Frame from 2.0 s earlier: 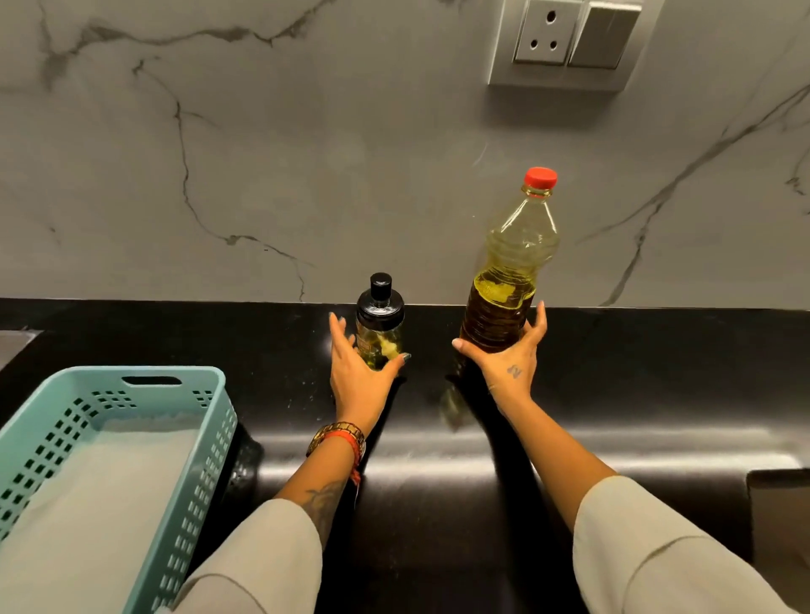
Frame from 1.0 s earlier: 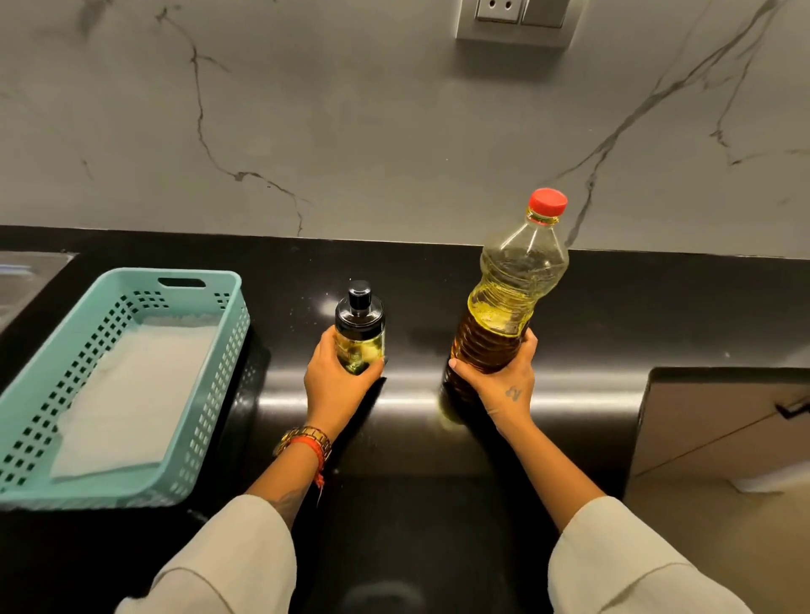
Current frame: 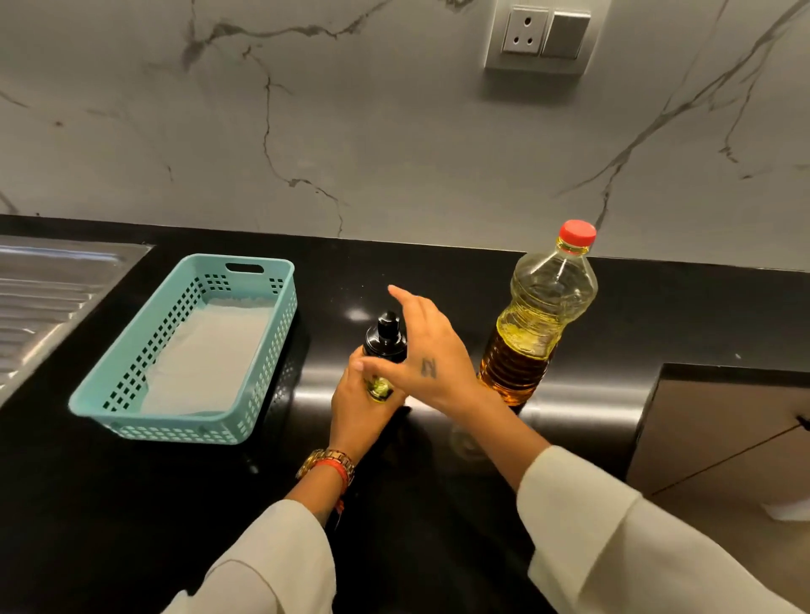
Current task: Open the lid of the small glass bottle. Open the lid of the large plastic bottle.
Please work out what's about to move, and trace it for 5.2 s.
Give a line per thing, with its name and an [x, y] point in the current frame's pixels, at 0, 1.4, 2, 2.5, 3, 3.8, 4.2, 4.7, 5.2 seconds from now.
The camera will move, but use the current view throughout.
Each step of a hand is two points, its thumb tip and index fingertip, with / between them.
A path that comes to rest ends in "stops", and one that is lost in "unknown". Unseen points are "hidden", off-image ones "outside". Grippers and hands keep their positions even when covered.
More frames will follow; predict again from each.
small glass bottle: [381, 379] [382, 376] [384, 375] [384, 374] [386, 372] [382, 363] [386, 363] [394, 365] [394, 365]
black bottle lid: [386, 337] [387, 334] [391, 336] [390, 333] [388, 328] [431, 380] [455, 372] stops
left hand: [409, 385]/[379, 348] [410, 383]/[380, 353] [412, 382]/[382, 347] [410, 384]/[381, 348] [411, 385]/[381, 353] [405, 386]/[365, 337] [411, 374]/[365, 329] [525, 290]/[475, 221] [593, 289]/[562, 235]
right hand: [358, 361]/[389, 290] [362, 354]/[379, 284] [367, 361]/[385, 295] [367, 356]/[383, 295] [366, 349]/[382, 300] [419, 396]/[431, 350] [410, 375]/[432, 318] [558, 195]/[601, 145] [561, 233]/[554, 202]

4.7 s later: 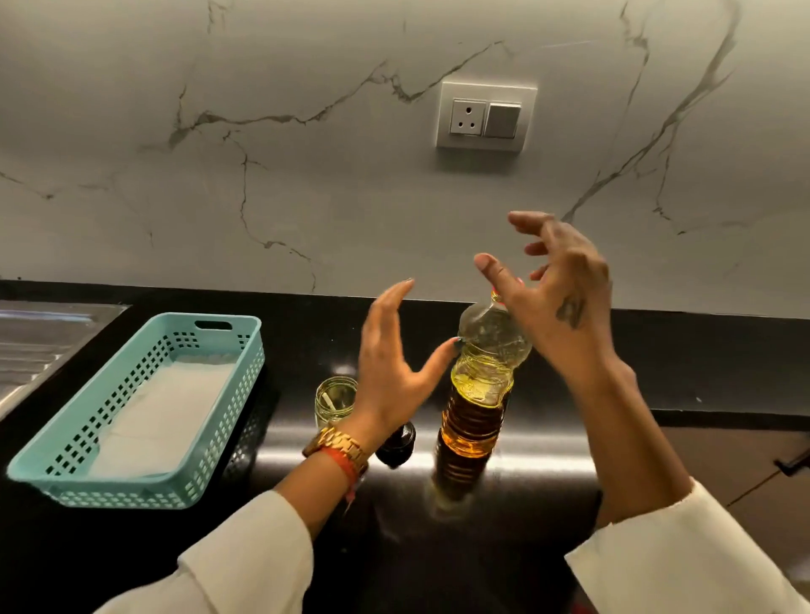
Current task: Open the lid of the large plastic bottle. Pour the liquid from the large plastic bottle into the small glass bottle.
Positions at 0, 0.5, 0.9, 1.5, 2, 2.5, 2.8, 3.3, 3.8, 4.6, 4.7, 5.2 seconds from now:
red bottle cap: [509, 285] [506, 285] [506, 284] [507, 285] [508, 285] [509, 284] [509, 285] [539, 272] [518, 426] [502, 435] stops
left hand: [459, 339]/[413, 278] [526, 337]/[497, 288] [527, 337]/[495, 288] [529, 338]/[496, 291] [528, 340]/[494, 290] [525, 338]/[494, 288] [528, 339]/[497, 290] [524, 340]/[470, 273] [459, 384]/[427, 338] [372, 376]/[306, 334] [373, 405]/[298, 353] [369, 434]/[339, 404]
right hand: [475, 254]/[511, 212] [490, 286]/[483, 260] [493, 286]/[493, 264] [487, 294]/[506, 241] [489, 286]/[511, 242] [492, 286]/[503, 257] [491, 292]/[511, 245] [526, 276]/[531, 247] [509, 427]/[512, 412] [455, 386]/[504, 326] [446, 375]/[502, 321] [442, 364]/[478, 327]

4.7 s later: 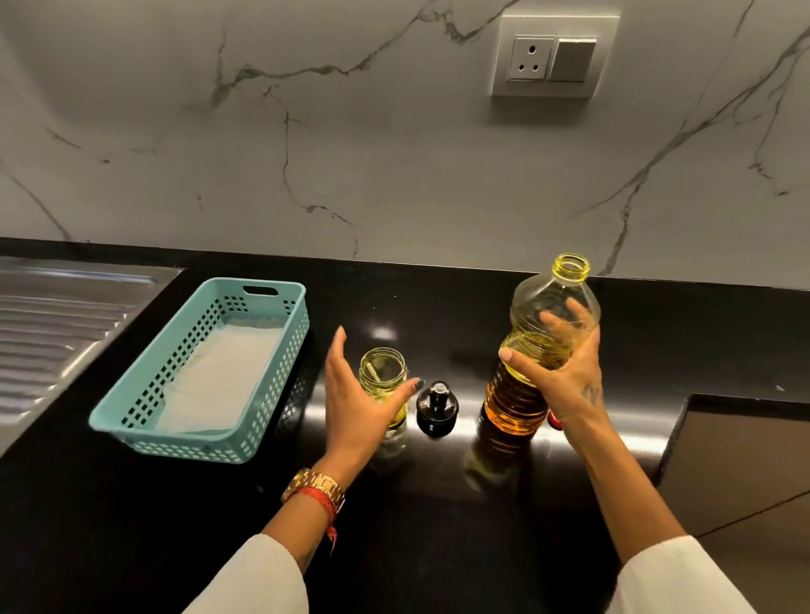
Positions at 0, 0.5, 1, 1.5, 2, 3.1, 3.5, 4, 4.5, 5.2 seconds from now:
small glass bottle: [383, 385] [385, 381] [377, 328] [384, 319] [383, 321] [382, 321] [381, 322] [383, 324] [389, 324] [393, 311]
large plastic oil bottle: [537, 351] [530, 347] [491, 280] [540, 260] [551, 240] [551, 223] [553, 227] [558, 235] [561, 254] [522, 300]
left hand: [420, 381]/[345, 324] [414, 406]/[384, 375] [410, 365]/[381, 316] [417, 357]/[390, 309] [417, 358]/[389, 310] [414, 357]/[387, 308] [412, 359]/[385, 312] [417, 364]/[389, 314] [420, 365]/[397, 314] [430, 355]/[405, 302]
right hand: [499, 355]/[562, 298] [494, 342]/[535, 304] [459, 311]/[483, 245] [497, 292]/[494, 224] [497, 272]/[486, 211] [491, 267]/[474, 204] [497, 271]/[477, 206] [507, 280]/[484, 212] [517, 288]/[496, 223] [479, 324]/[500, 255]

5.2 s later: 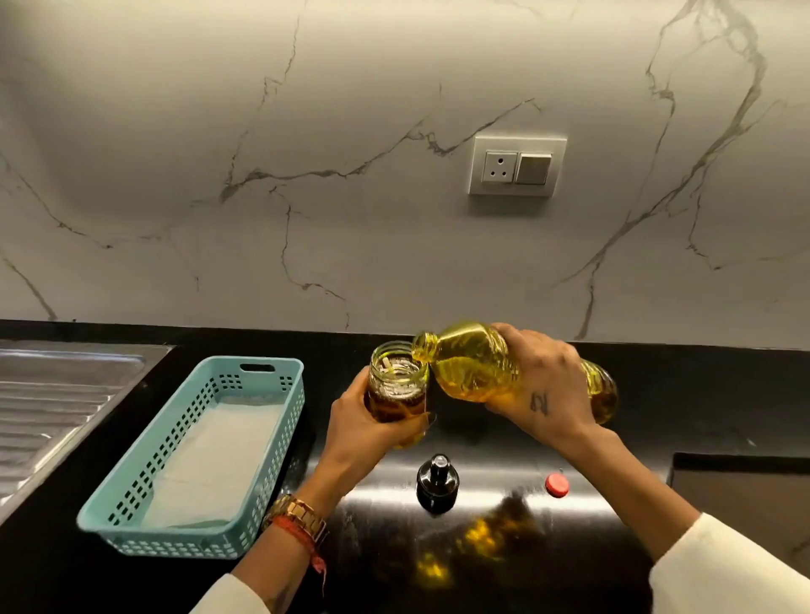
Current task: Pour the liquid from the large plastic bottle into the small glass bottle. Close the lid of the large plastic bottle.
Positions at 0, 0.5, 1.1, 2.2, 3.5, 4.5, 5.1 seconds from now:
small glass bottle: [397, 386] [387, 413] [379, 448] [380, 457] stops
large plastic oil bottle: [513, 371] [527, 382] [519, 418] stops
red bottle cap: [557, 485] [557, 485] hidden [555, 483] [537, 335] stops
left hand: [434, 427]/[406, 376] [422, 447]/[393, 403] [408, 479]/[382, 435] [553, 442]/[502, 357] [546, 432]/[511, 383] stops
right hand: [475, 393]/[489, 330] [494, 386]/[525, 342] [488, 420]/[518, 379] [550, 483]/[542, 468] [523, 349]/[532, 327] [525, 344]/[521, 327] [524, 339]/[531, 323]

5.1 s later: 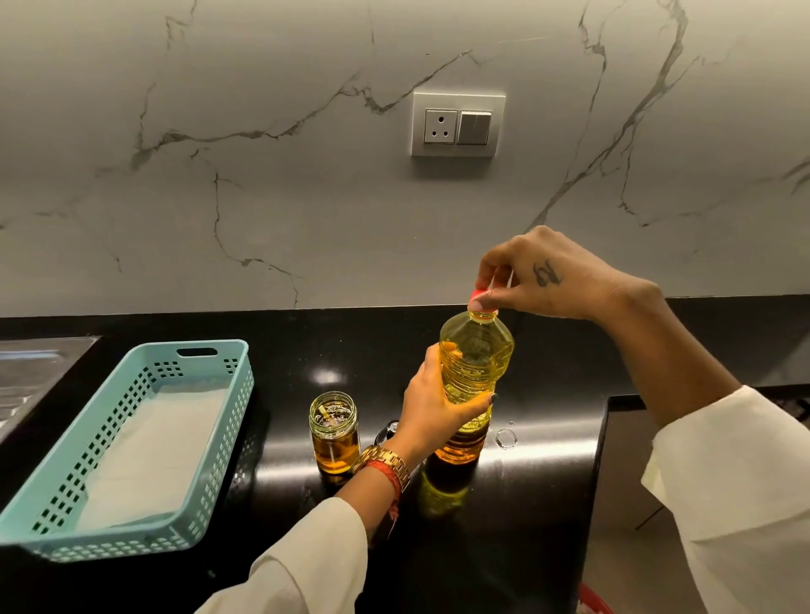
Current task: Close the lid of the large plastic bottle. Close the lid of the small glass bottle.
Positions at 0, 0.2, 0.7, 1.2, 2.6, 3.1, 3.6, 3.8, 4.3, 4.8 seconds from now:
black bottle lid: [389, 433] [389, 433] [389, 433] [389, 433] [389, 440] [380, 445] [319, 405] stops
large plastic oil bottle: [471, 382] [471, 382] [470, 380] [470, 381] [445, 322] stops
red bottle cap: [481, 299] [487, 300] [487, 300] [486, 300] [454, 250] stops
left hand: [494, 393]/[459, 348] [494, 393]/[460, 347] [497, 395]/[462, 345] [459, 390]/[450, 381] [350, 406]/[300, 361] [362, 444]/[325, 404] stops
right hand: [467, 303]/[475, 287] [484, 313]/[460, 273] [481, 342]/[482, 258] [466, 436]/[487, 392] [375, 468]/[388, 411] [377, 459]/[384, 420] [336, 427]/[306, 391] [336, 428]/[304, 394] [312, 443]/[316, 372] [334, 428]/[302, 401]

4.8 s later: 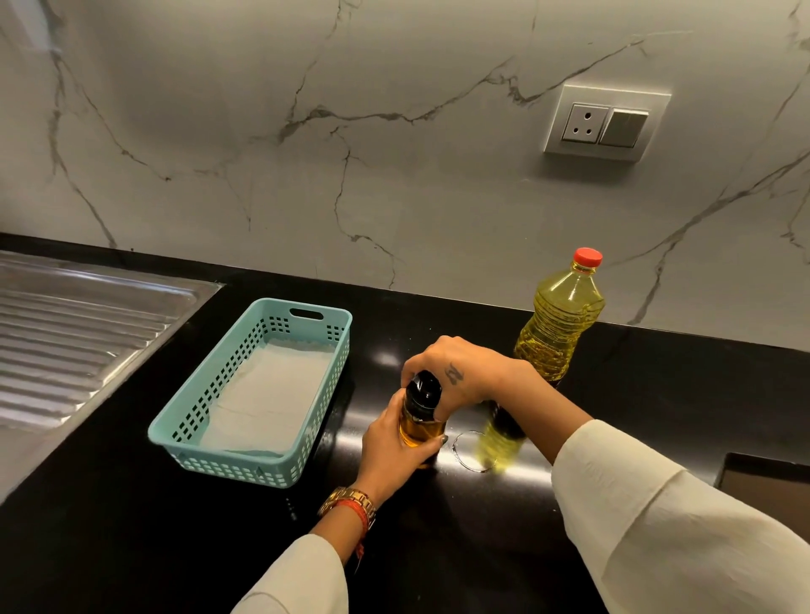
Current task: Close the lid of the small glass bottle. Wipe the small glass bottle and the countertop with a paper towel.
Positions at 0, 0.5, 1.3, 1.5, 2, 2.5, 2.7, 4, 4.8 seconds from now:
small glass bottle: [420, 428] [421, 428] [422, 426] [422, 426] [422, 426] [421, 426] [423, 426] [383, 422] [383, 422]
left hand: [448, 439]/[420, 391] [446, 440]/[422, 393] [445, 442]/[422, 392] [445, 442]/[421, 394] [447, 442]/[422, 396] [446, 443]/[421, 397] [446, 441]/[420, 394] [256, 363]/[249, 339] [253, 384]/[256, 364]
right hand: [430, 413]/[402, 380] [413, 420]/[410, 378] [424, 410]/[405, 374] [414, 413]/[409, 374] [441, 418]/[393, 384] [435, 415]/[397, 373] [409, 399]/[425, 374] [282, 354]/[286, 331] [289, 380]/[285, 377]

